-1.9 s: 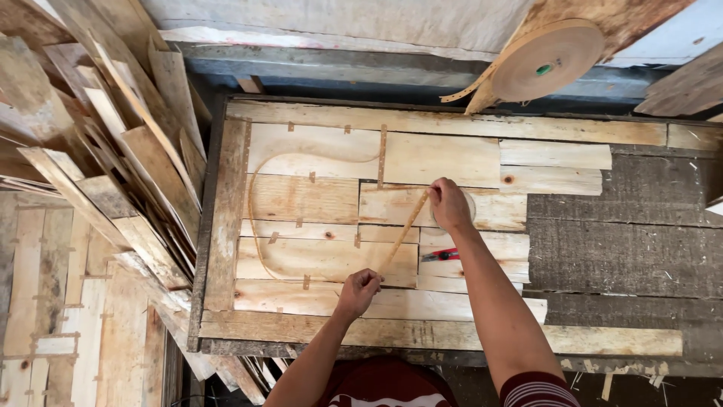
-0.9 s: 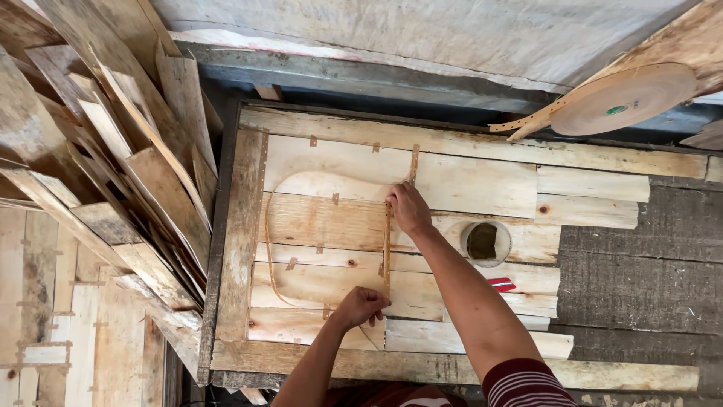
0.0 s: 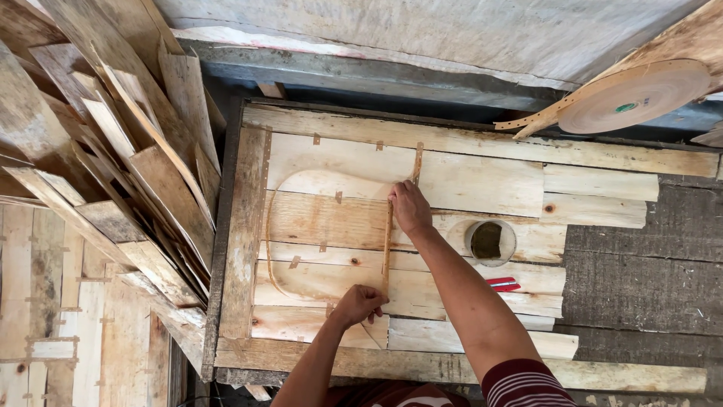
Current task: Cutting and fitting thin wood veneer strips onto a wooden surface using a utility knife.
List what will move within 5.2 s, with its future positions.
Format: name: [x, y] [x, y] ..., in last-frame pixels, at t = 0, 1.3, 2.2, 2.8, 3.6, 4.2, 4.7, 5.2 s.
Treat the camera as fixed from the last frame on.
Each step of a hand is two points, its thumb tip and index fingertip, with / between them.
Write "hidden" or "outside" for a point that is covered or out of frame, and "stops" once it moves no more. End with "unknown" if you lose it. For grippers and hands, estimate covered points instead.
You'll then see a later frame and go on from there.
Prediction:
left hand: [386, 299]/[385, 307] [386, 299]/[384, 306] [374, 279]/[364, 289] [376, 229]/[385, 204] [369, 229]/[391, 199] [378, 231]/[382, 200] stops
right hand: [389, 196]/[394, 194] [390, 196]/[399, 190] [399, 221]/[405, 219] [398, 220]/[405, 218] [399, 219]/[405, 217] [399, 216]/[405, 216] [391, 212]/[407, 218] [389, 215]/[407, 220]

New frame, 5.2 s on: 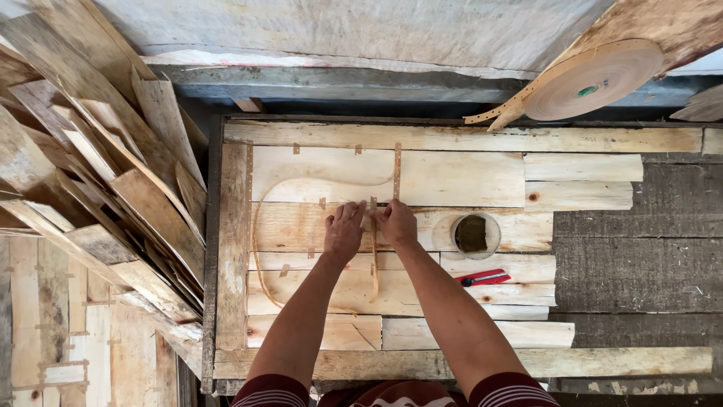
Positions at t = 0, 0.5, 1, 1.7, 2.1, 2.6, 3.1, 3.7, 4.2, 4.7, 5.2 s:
left hand: [362, 230]/[363, 200] [362, 230]/[364, 200] [361, 231]/[364, 200] [360, 229]/[363, 199] [361, 229]/[363, 199] [361, 229]/[363, 199] [360, 230]/[363, 200] [359, 239]/[362, 210] [360, 251]/[363, 222] stops
right hand: [370, 213]/[388, 216] [367, 216]/[389, 214] [371, 218]/[389, 213] [370, 225]/[387, 212] [369, 228]/[387, 214] [374, 224]/[388, 215] [372, 234]/[388, 215] stops

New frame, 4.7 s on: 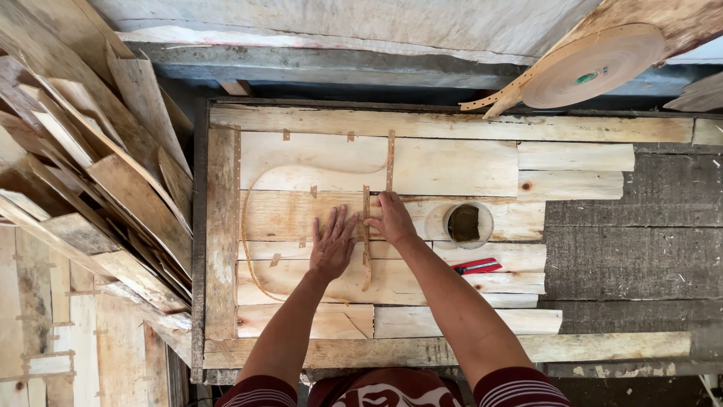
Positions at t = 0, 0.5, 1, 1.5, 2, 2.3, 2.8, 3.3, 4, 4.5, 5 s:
right hand: [364, 223]/[380, 205] [364, 223]/[380, 205] [366, 226]/[377, 204] [365, 232]/[376, 206] [366, 239]/[375, 208] [365, 243]/[372, 209] [367, 253]/[366, 207] [368, 254]/[361, 198] [373, 234]/[384, 221] [371, 253]/[381, 228] [369, 236]/[382, 219]

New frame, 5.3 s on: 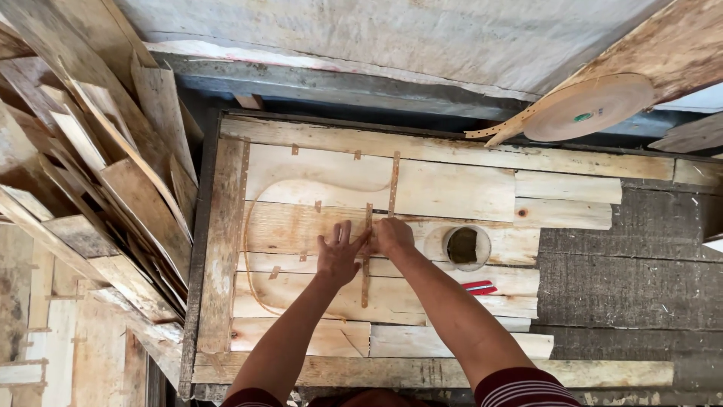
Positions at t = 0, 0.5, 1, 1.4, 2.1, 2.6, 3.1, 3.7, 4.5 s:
right hand: [367, 253]/[383, 239] [366, 222]/[389, 226] [363, 217]/[387, 226] [364, 213]/[386, 224] [362, 205]/[384, 222] [365, 196]/[382, 220] [371, 217]/[384, 220] [365, 244]/[388, 231] [369, 261]/[388, 229]

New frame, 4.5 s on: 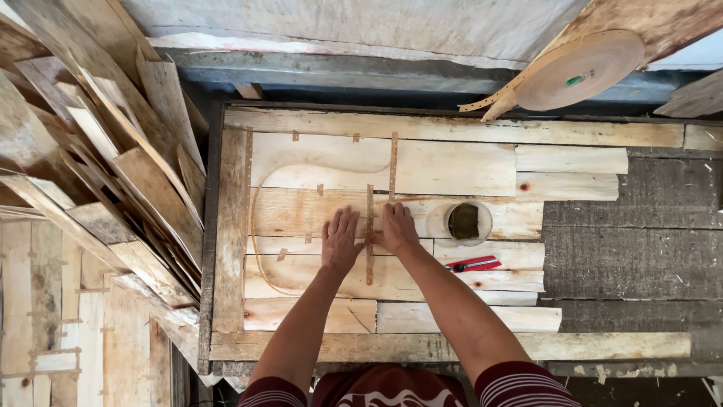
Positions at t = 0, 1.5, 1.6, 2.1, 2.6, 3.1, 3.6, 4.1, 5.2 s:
left hand: [363, 243]/[356, 210] [374, 273]/[369, 279] [380, 273]/[373, 279] [387, 271]/[381, 275] [401, 287]/[394, 287] [350, 256]/[350, 250] [347, 248]/[347, 245] stops
right hand: [368, 243]/[386, 211] [367, 246]/[386, 213] [367, 245]/[387, 212] [366, 244]/[389, 211] [368, 242]/[388, 210] [367, 235]/[383, 219] [370, 251]/[384, 214] [376, 249]/[385, 214] [373, 244]/[383, 227]

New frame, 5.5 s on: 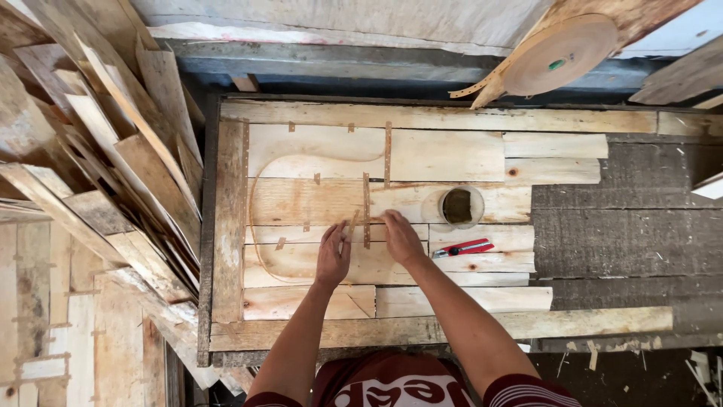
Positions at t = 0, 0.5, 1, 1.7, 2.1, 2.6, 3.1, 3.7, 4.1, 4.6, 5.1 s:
short piece of brown paper tape: [352, 223] [355, 227] [406, 240] [409, 256] [407, 249] [414, 234] [407, 224] [385, 214] [373, 200] stops
red utility knife: [464, 249] [464, 249] [462, 248] [458, 249] [455, 251] [456, 242] [456, 242] [455, 247] [452, 249] [453, 261] [444, 282]
left hand: [348, 239]/[346, 237] [351, 238]/[348, 238] [400, 253]/[397, 251] [403, 266]/[400, 264] [401, 263]/[394, 243] [412, 249]/[406, 233] [406, 244]/[405, 241] [386, 227]/[383, 230] [407, 243]/[403, 225] [412, 250]/[411, 225] [412, 250]/[411, 228]
right hand: [388, 228]/[382, 215] [418, 254]/[412, 236] [454, 255]/[449, 243] [456, 261]/[450, 246] [457, 259]/[451, 247] [462, 251]/[463, 238] [462, 250]/[463, 240] [459, 256]/[462, 242] [454, 257]/[459, 243] [455, 268]/[458, 253] [457, 294]/[448, 280]

